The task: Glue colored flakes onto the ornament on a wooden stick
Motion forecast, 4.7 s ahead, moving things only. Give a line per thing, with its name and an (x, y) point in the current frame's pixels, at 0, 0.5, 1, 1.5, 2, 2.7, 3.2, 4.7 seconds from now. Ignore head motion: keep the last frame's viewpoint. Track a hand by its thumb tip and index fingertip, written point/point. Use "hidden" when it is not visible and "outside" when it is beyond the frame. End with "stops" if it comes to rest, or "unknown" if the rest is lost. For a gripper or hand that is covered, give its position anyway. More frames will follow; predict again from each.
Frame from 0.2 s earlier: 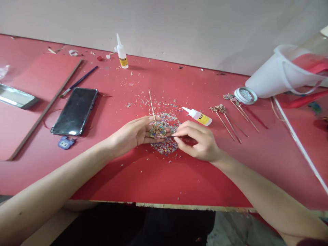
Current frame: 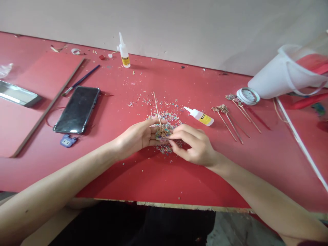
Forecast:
decorated ornament on a wooden stick: (161, 128) (159, 126) (152, 120) (149, 118) (150, 119) (158, 126) (164, 133) (162, 131)
thin metal tweezers: (168, 139) (175, 128) hidden hidden hidden hidden (169, 138) (175, 134)
left hand: (158, 119)/(170, 122) (157, 117)/(167, 121) (148, 108)/(160, 113) (146, 106)/(158, 110) (147, 106)/(158, 109) (155, 114)/(167, 119) (160, 117)/(173, 127) (158, 116)/(171, 125)
right hand: (174, 142)/(170, 140) (181, 134)/(177, 130) (177, 144)/(174, 143) (178, 149)/(175, 148) (178, 149)/(174, 148) (177, 144)/(174, 142) (175, 141)/(170, 138) (180, 137)/(177, 135)

